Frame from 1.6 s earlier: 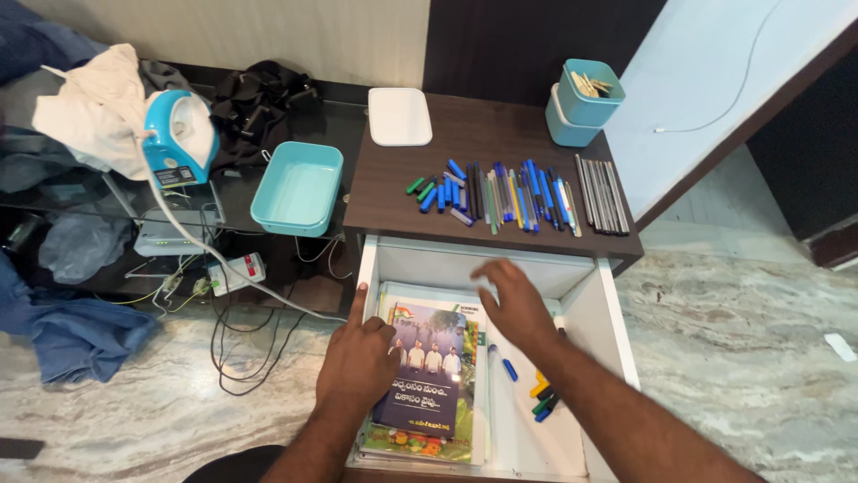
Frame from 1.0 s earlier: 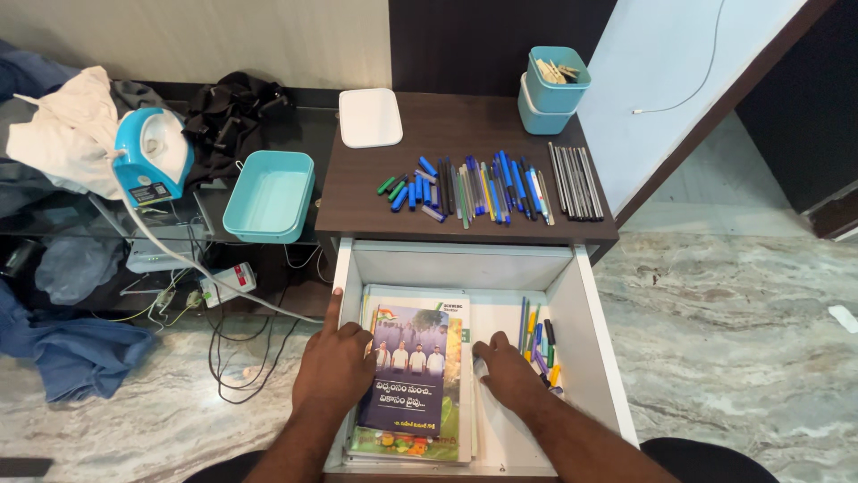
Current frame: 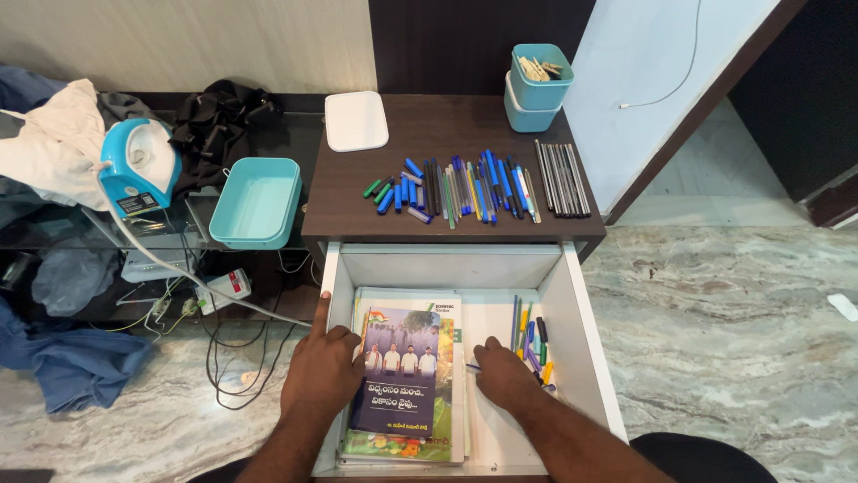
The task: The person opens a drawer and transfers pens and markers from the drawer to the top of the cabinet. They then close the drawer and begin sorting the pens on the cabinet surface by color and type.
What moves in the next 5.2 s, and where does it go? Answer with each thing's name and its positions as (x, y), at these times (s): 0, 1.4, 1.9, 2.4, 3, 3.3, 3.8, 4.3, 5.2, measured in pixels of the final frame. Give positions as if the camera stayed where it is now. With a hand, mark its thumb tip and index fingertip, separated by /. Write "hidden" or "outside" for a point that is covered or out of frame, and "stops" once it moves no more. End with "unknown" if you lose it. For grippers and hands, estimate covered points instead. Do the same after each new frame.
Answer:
thin blue pen: (476, 368) (479, 368) (480, 353) (457, 209) (444, 197) hidden hidden hidden hidden
right hand: (480, 376)/(482, 362) (495, 366)/(487, 358) (483, 355)/(487, 349) (461, 206)/(462, 197) (445, 179)/(443, 172) (464, 201)/(462, 193) (514, 369)/(519, 350) (526, 410)/(522, 366) (522, 381)/(521, 377)

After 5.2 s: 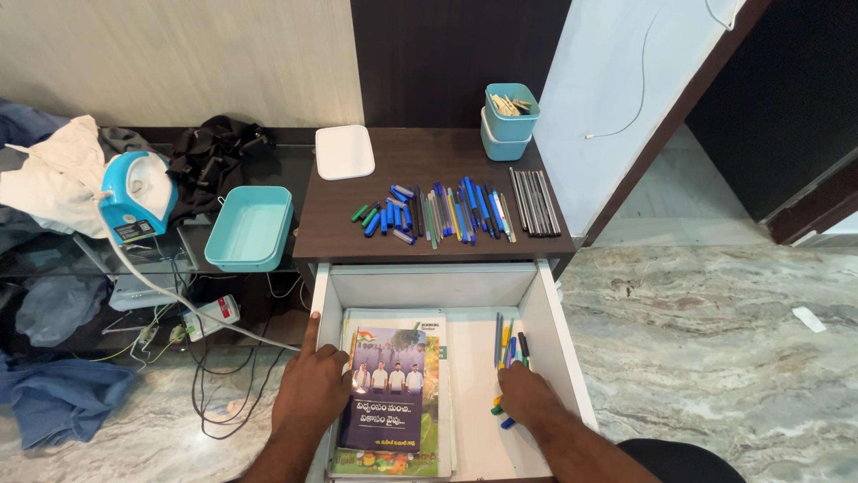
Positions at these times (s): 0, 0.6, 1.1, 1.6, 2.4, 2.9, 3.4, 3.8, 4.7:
bunch of dark pen caps: hidden (490, 355) (421, 251) (395, 231) (387, 226) stops
translucent green pen: (509, 332) (509, 332) (509, 332) (509, 332) (509, 332) (509, 332) (509, 332) (499, 331) (481, 344)
right hand: (507, 394)/(507, 390) (490, 360)/(486, 350) (424, 261)/(425, 247) (399, 241)/(400, 225) (436, 262)/(429, 245) (496, 358)/(493, 343) (503, 384)/(496, 347) (505, 379)/(496, 355) (508, 387)/(505, 366)

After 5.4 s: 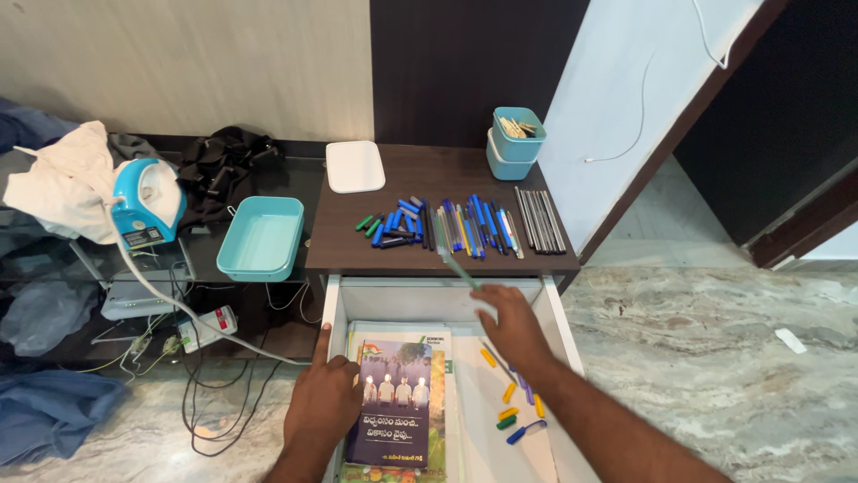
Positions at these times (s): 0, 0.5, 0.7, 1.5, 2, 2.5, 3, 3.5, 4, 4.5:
translucent green pen: (460, 271) (460, 226) (459, 223) hidden hidden hidden hidden hidden hidden hidden
translucent grey-blue pen: (499, 348) (499, 348) (499, 348) (499, 348) (499, 348) (499, 348) (504, 350) (504, 351) (504, 354) (477, 321)
left hand: (355, 387)/(356, 374) (358, 385)/(356, 377) (360, 382)/(356, 378) (356, 380)/(357, 356) stops
right hand: (478, 312)/(471, 292) (457, 259)/(465, 235) (447, 258)/(457, 229) (465, 304)/(467, 267) (508, 378)/(511, 351) (510, 401)/(508, 380) (507, 403)/(513, 379) (512, 398)/(513, 375) (515, 396)/(509, 372) (495, 364)/(486, 335)

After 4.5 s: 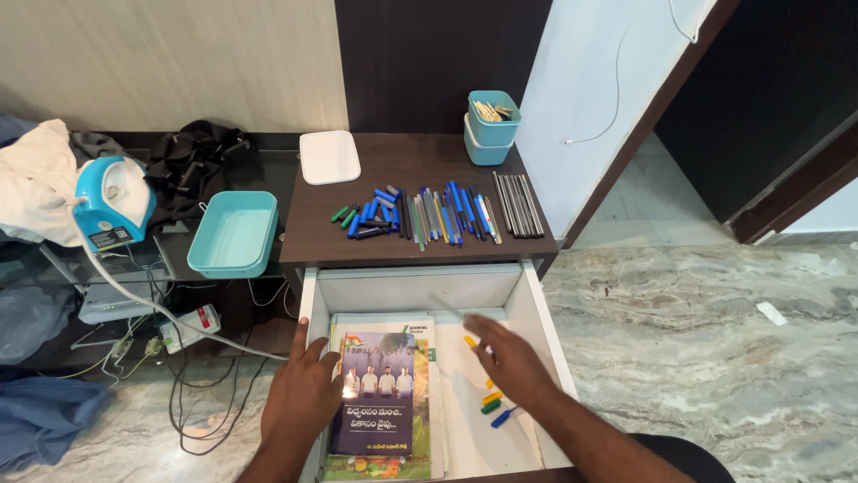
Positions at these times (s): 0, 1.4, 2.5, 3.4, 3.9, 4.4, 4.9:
right hand: (475, 351)/(466, 323) (485, 356)/(486, 336) (495, 404)/(483, 388) (499, 407)/(488, 394) (495, 403)/(490, 390) (496, 412)/(482, 400) (496, 417)/(487, 407)

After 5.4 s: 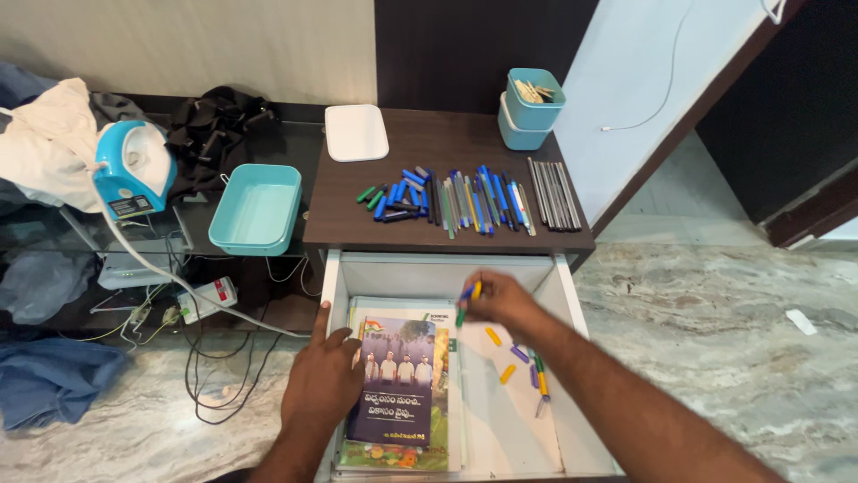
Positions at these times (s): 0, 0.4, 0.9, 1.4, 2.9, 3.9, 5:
bunch of blue, yellow and green pen caps: (468, 298) (460, 203) (451, 186) (445, 194) stops
bunch of yellow and purple pen caps: (539, 381) (539, 381) (539, 381) (539, 381) (514, 371) (505, 387) (488, 394)
right hand: (460, 305)/(464, 294) (455, 206)/(459, 196) (450, 183)/(451, 177) (468, 198)/(462, 187) (525, 384)/(524, 371) (513, 391)/(506, 374) (494, 394)/(487, 389)

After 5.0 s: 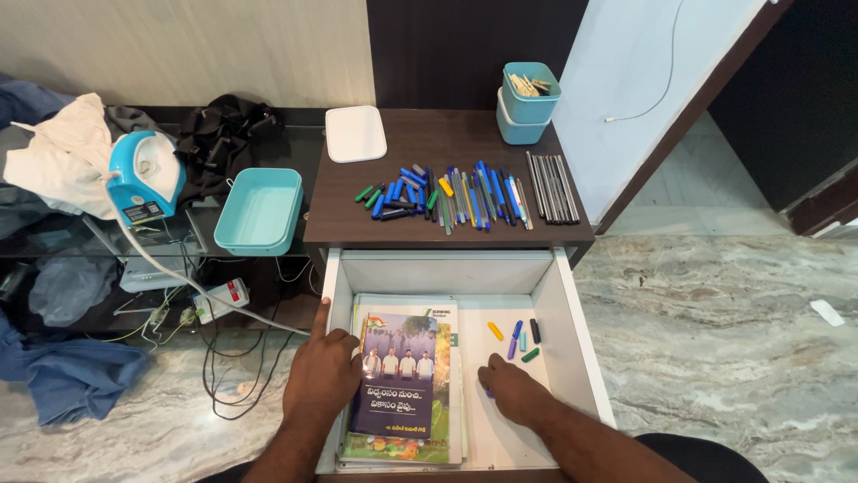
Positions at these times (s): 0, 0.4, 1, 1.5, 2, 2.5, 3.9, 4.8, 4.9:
bunch of yellow and purple pen caps: (491, 390) (495, 380) (502, 366) (469, 246) (442, 178) (418, 191) stops
dark blue pen cap: hidden hidden hidden (471, 263) (428, 218) (428, 218) hidden (432, 288) (431, 287)
right hand: (497, 391)/(490, 386) (500, 395)/(485, 382) (495, 370)/(496, 358) (464, 249)/(460, 239) (443, 181)/(437, 169) (430, 174)/(422, 163) (452, 313)/(429, 290) (458, 312)/(437, 296) (458, 310)/(440, 298)

